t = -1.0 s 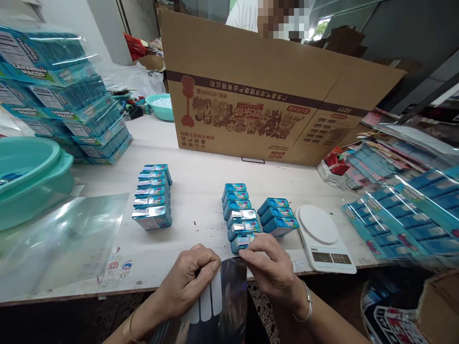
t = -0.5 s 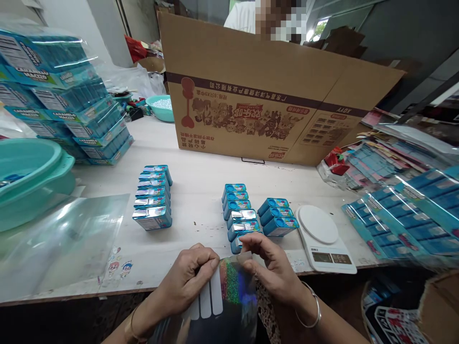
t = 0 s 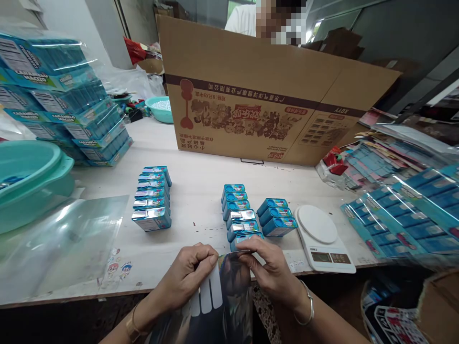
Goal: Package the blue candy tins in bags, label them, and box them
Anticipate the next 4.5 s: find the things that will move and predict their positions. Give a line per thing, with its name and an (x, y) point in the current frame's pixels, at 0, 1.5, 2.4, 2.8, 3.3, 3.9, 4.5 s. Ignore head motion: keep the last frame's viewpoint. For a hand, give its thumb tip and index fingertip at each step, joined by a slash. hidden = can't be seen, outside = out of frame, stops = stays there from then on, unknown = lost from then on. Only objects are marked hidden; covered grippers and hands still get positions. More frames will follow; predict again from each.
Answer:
holographic sticker sheet: (212, 308) (215, 303) (207, 306) (208, 312) (211, 309) (213, 304) (190, 281)
left hand: (214, 254)/(208, 275) (215, 254)/(205, 275) (221, 253)/(213, 272) (219, 254)/(223, 269) (219, 256)/(218, 276) (215, 251)/(216, 266) (214, 240)/(226, 229)
right hand: (243, 258)/(236, 251) (248, 261)/(240, 247) (241, 250)/(230, 234) (240, 274)/(220, 257) (248, 284)/(226, 267) (257, 294)/(238, 294) (244, 217)/(247, 224)

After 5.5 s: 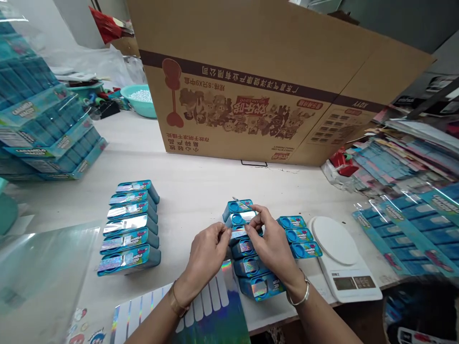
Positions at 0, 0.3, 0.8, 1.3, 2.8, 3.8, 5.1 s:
holographic sticker sheet: (188, 320) (188, 320) (188, 320) (188, 320) (188, 320) (188, 320) outside
holographic sticker strip: (242, 203) (242, 203) (254, 197) (247, 219) (236, 216) (236, 216) hidden
left hand: (230, 228)/(226, 243) (232, 228)/(228, 242) (219, 220)/(217, 217) (235, 218)/(236, 219) (228, 213)/(227, 228) (227, 211)/(226, 226) outside/(226, 323)
right hand: (251, 226)/(247, 209) (249, 227)/(246, 209) (267, 219)/(262, 203) (259, 217)/(255, 220) (247, 211)/(248, 219) (245, 212)/(246, 218) outside

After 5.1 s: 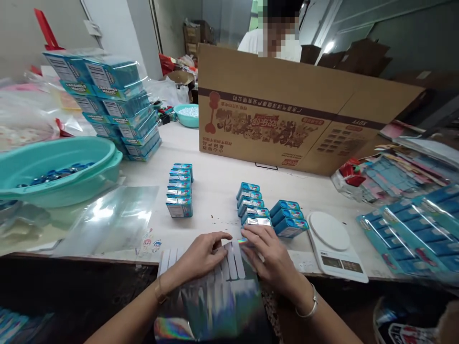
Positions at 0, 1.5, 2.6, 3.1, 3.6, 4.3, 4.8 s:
holographic sticker sheet: (209, 296) (204, 283) (212, 260) stops
holographic sticker strip: hidden (256, 226) (247, 181) (246, 183) (246, 185) (250, 183) hidden
left hand: (225, 249)/(233, 243) (229, 230)/(231, 228) (239, 181)/(238, 188) (238, 182)/(238, 188) (240, 186)/(238, 192) (202, 235)/(197, 225) (237, 171)/(244, 177)
right hand: (248, 246)/(238, 234) (271, 223)/(271, 232) (253, 180)/(255, 178) (253, 185)/(252, 181) (253, 187)/(250, 182) (270, 223)/(282, 202) (245, 236)/(262, 208)

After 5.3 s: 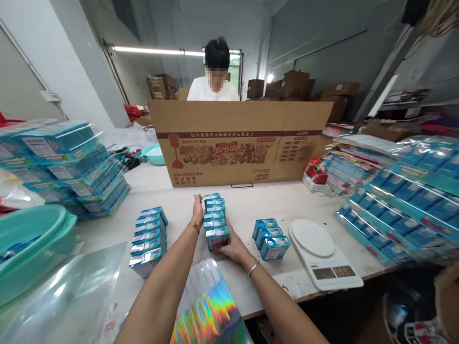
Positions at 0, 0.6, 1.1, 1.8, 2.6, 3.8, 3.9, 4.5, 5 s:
holographic sticker sheet: (204, 311) (190, 340) outside outside outside outside outside outside outside
left hand: (198, 189)/(209, 191) outside unknown
right hand: (213, 247)/(223, 214) (218, 293)/(222, 291) outside/(246, 301) (277, 304)/(278, 307) (211, 325)/(203, 311) (212, 315)/(205, 304) (213, 314)/(206, 305) (213, 318)/(208, 307) (215, 312)/(205, 303)

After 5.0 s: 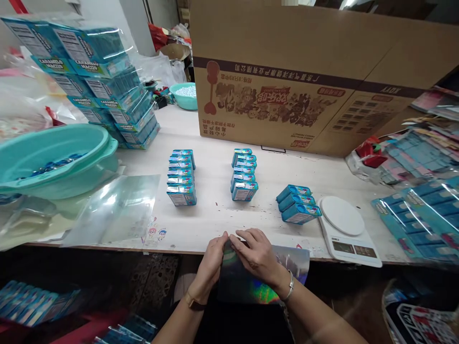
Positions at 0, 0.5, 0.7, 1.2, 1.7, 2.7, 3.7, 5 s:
holographic sticker sheet: (260, 275) (266, 284) (265, 282) (264, 282) (263, 279) (263, 274) (251, 289) (251, 289)
holographic sticker strip: hidden hidden hidden hidden hidden hidden (296, 227) (308, 207)
right hand: (237, 245)/(229, 237) (238, 245)/(230, 240) (238, 244)/(229, 238) (238, 247)/(230, 246) (241, 261)/(230, 257) (240, 276)/(226, 268) (317, 225)/(304, 229) (324, 203)/(324, 207)

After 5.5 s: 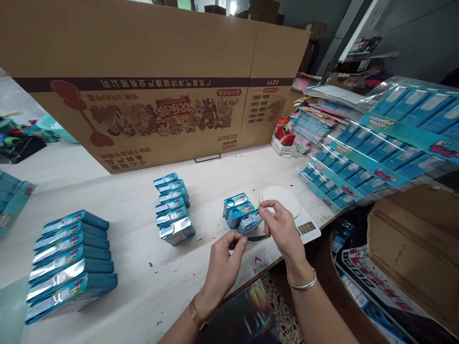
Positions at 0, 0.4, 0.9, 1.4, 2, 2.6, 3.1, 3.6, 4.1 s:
holographic sticker sheet: (242, 320) (242, 320) (242, 320) (242, 320) (236, 337) outside (239, 300) stops
holographic sticker strip: (257, 237) (239, 214) stops
holographic sticker strip: hidden hidden hidden hidden hidden outside (213, 262) (230, 202) (231, 202)
left hand: (247, 239)/(246, 247) (229, 215)/(228, 227) (230, 215)/(231, 224) (177, 309)/(180, 296) outside/(178, 336) outside/(171, 319) (206, 266)/(209, 275) (219, 203)/(222, 213) (223, 203)/(224, 215)
right hand: (259, 206)/(260, 208) (248, 206)/(249, 193) (247, 205)/(242, 192) (226, 282)/(217, 267) outside outside (220, 248)/(223, 256) (237, 195)/(237, 200) (238, 196)/(237, 197)

